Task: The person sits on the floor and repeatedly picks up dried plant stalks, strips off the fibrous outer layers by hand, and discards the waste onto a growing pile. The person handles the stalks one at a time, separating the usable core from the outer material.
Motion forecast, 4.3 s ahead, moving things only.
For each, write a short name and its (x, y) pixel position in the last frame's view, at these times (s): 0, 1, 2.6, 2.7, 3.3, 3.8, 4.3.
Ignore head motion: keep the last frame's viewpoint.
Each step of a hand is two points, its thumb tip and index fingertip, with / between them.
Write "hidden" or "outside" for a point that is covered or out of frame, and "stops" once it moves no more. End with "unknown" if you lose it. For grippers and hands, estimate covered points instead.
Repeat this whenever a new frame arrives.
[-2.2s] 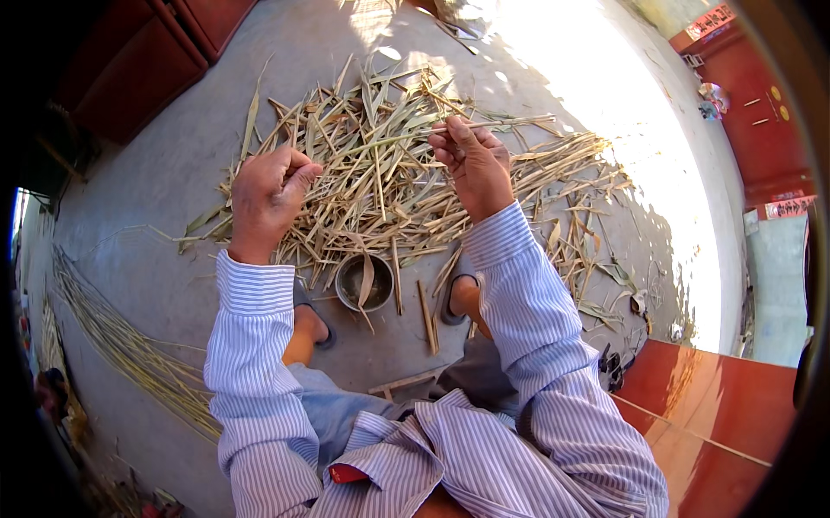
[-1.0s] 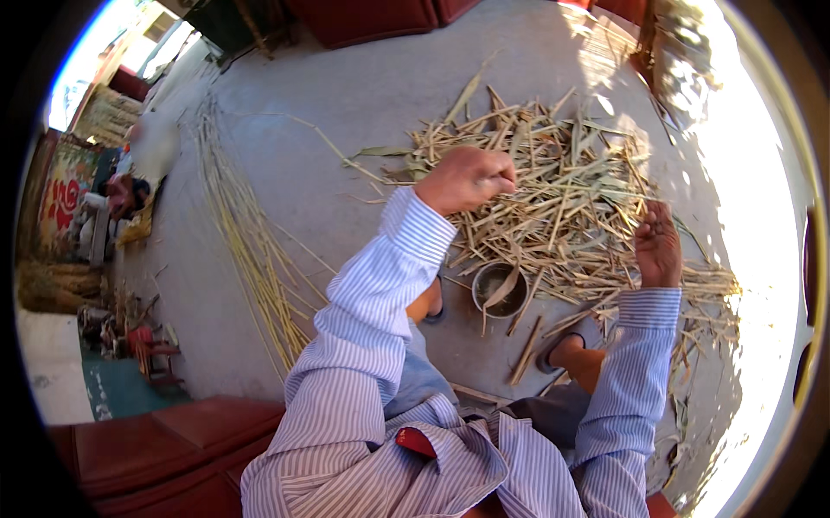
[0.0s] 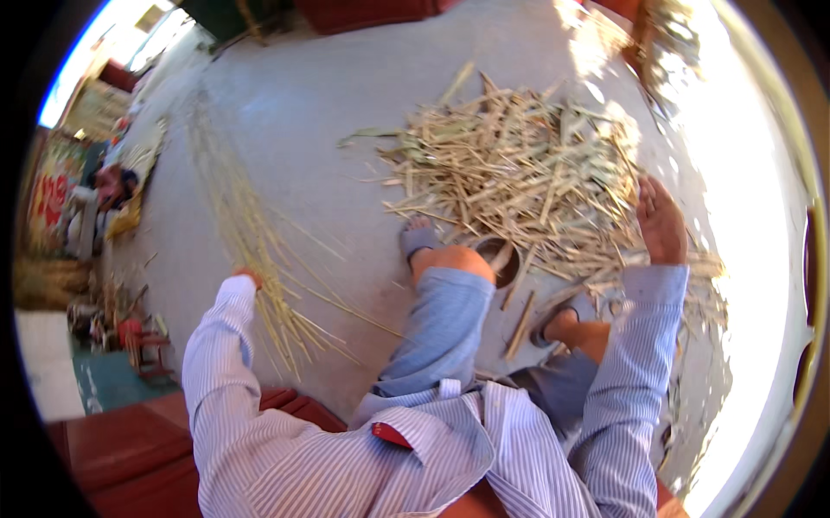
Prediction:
long dried reed stalk with leafy tip: hidden hidden (637, 273) (630, 274) (687, 271) (654, 206) (604, 174)
left hand: (253, 289)/(254, 283) (469, 277)/(484, 272) (455, 282)/(464, 277) (453, 282)/(461, 277) (551, 195)/(554, 186) (620, 192)/(621, 181) (559, 162)/(554, 141)
right hand: (664, 189)/(652, 177) (586, 281)/(590, 267) (611, 281)/(612, 282) (610, 282)/(613, 284) (679, 262)/(679, 264) (647, 196)/(644, 198) (648, 191)/(640, 195)

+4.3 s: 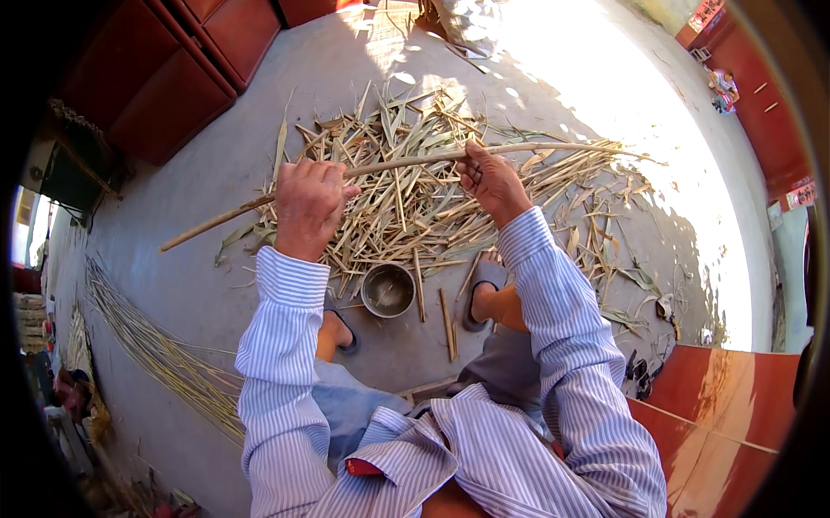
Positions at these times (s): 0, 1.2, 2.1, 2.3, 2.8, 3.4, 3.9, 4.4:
long dried reed stalk with leafy tip: (415, 161) (417, 152) (402, 152) (424, 145) (401, 147) (410, 150) (402, 154) (411, 150)
left hand: (356, 185)/(340, 170) (353, 163)/(347, 163) (334, 183)/(328, 181) (320, 170)/(314, 173) (354, 157)/(339, 151) (291, 168)/(273, 169) (328, 185)/(321, 177) (328, 177)/(321, 182)
right hand: (473, 143)/(468, 152) (480, 129)/(471, 125) (478, 120)/(471, 118) (481, 121)/(473, 115) (485, 121)/(478, 115) (490, 113)/(486, 115) (500, 113)/(500, 128) (492, 112)/(491, 126)

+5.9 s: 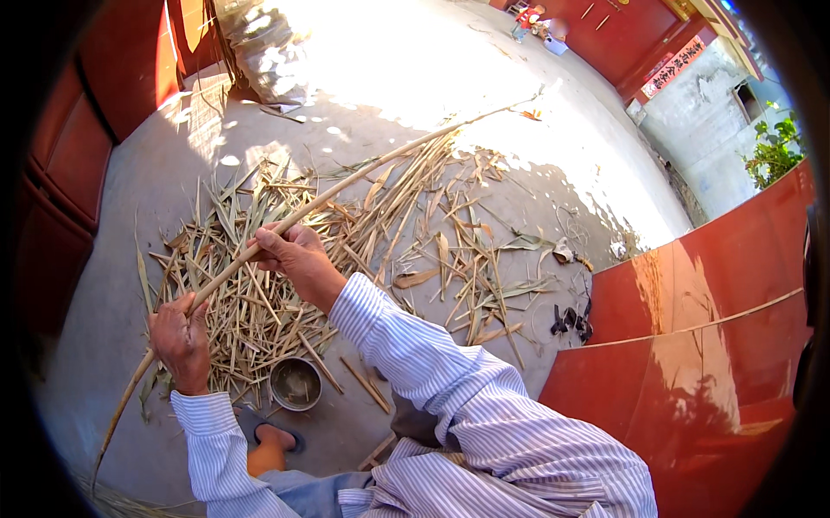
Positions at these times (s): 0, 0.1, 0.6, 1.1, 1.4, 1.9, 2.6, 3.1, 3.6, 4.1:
long dried reed stalk with leafy tip: (298, 215) (298, 212) (285, 229) (245, 265) (257, 246) (253, 256) (264, 250) (268, 252) (270, 255) (253, 262)
left hand: (203, 305)/(191, 298) (207, 307)/(195, 299) (203, 314)/(192, 306) (154, 308)/(135, 306) (187, 329)/(177, 332) (215, 317)/(201, 311) (218, 315)/(209, 313) (209, 301)/(202, 303) (179, 321)/(169, 323) (218, 316)/(203, 307)
right hand: (263, 227)/(257, 239) (263, 227)/(260, 240) (301, 195)/(303, 213) (301, 202)/(302, 214) (294, 197)/(294, 208) (284, 212)/(279, 221) (288, 213)/(282, 220) (280, 226)/(277, 233) (303, 207)/(300, 212) (309, 199)/(307, 205)

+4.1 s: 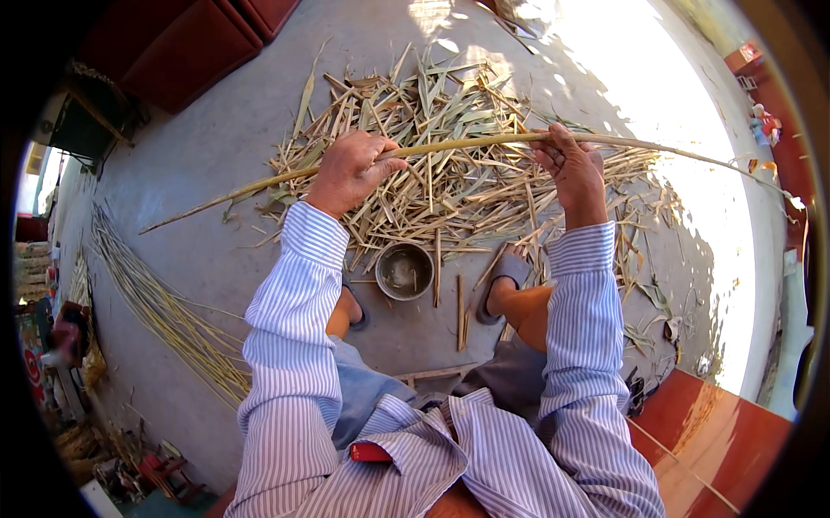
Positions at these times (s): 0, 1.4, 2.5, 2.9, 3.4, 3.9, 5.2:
long dried reed stalk with leafy tip: (473, 141) (512, 132) (533, 141) (537, 142) (525, 152) (525, 139) (522, 129)
left hand: (404, 166)/(389, 148) (365, 155)/(356, 147) (458, 141)/(452, 132) (437, 169)/(433, 156) (361, 101)/(356, 102) (420, 154)/(413, 150) (369, 112)/(355, 103)
right hand: (559, 126)/(549, 128) (578, 126)/(567, 131) (551, 128)/(544, 132) (573, 126)/(566, 135) (588, 133)/(580, 137) (589, 134)/(582, 127) (549, 124)/(541, 117)

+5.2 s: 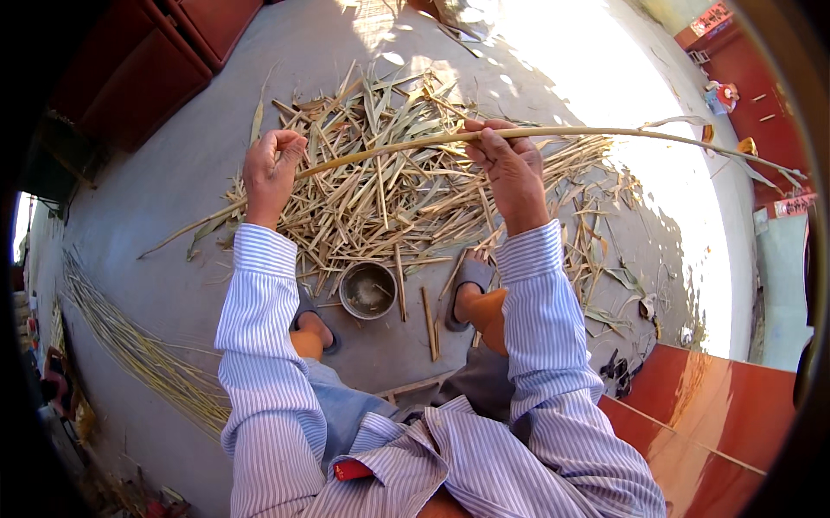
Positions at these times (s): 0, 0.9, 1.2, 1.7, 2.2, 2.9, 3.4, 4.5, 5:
long dried reed stalk with leafy tip: (460, 137) (448, 147) (445, 151) (438, 155) (436, 151) (330, 180) (367, 174) (422, 166) (442, 144)
left hand: (309, 140)/(295, 133) (405, 161)/(396, 153) (377, 156)/(355, 139) (344, 162)/(339, 156) (389, 172)/(372, 148) (411, 176)/(397, 160) (421, 156)/(416, 153) (285, 135)/(268, 128) (324, 176)/(311, 172)
right hand: (487, 129)/(479, 123) (467, 136)/(449, 140) (485, 133)/(469, 144) (501, 127)/(487, 139) (463, 133)/(451, 147) (496, 140)/(486, 135) (476, 144)/(457, 141) (515, 139)/(506, 143) (544, 126)/(535, 127)

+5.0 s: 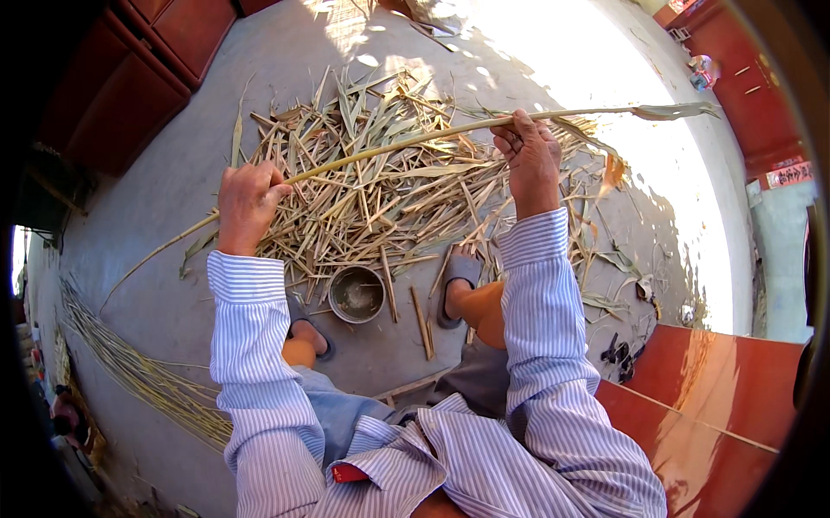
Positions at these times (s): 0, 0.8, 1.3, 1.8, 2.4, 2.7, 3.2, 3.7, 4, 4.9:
long dried reed stalk with leafy tip: (409, 142) (399, 154) (397, 162) (395, 161) (384, 160) (378, 153) (383, 155) (366, 146) (369, 147) (356, 164)
left hand: (296, 186)/(282, 183) (389, 163)/(379, 156) (356, 166)/(344, 157) (305, 151)/(302, 152) (309, 162)/(288, 147) (326, 175)/(317, 165) (302, 146)/(278, 134) (321, 166)/(313, 156) (330, 157)/(314, 141) (305, 159)/(294, 146)
right hand: (513, 114)/(504, 116) (447, 132)/(437, 135) (456, 135)/(445, 142) (467, 131)/(457, 141) (477, 123)/(470, 133) (474, 118)/(467, 133) (455, 123)/(447, 136) (465, 123)/(454, 124) (473, 122)/(463, 122) (461, 139)/(452, 137)

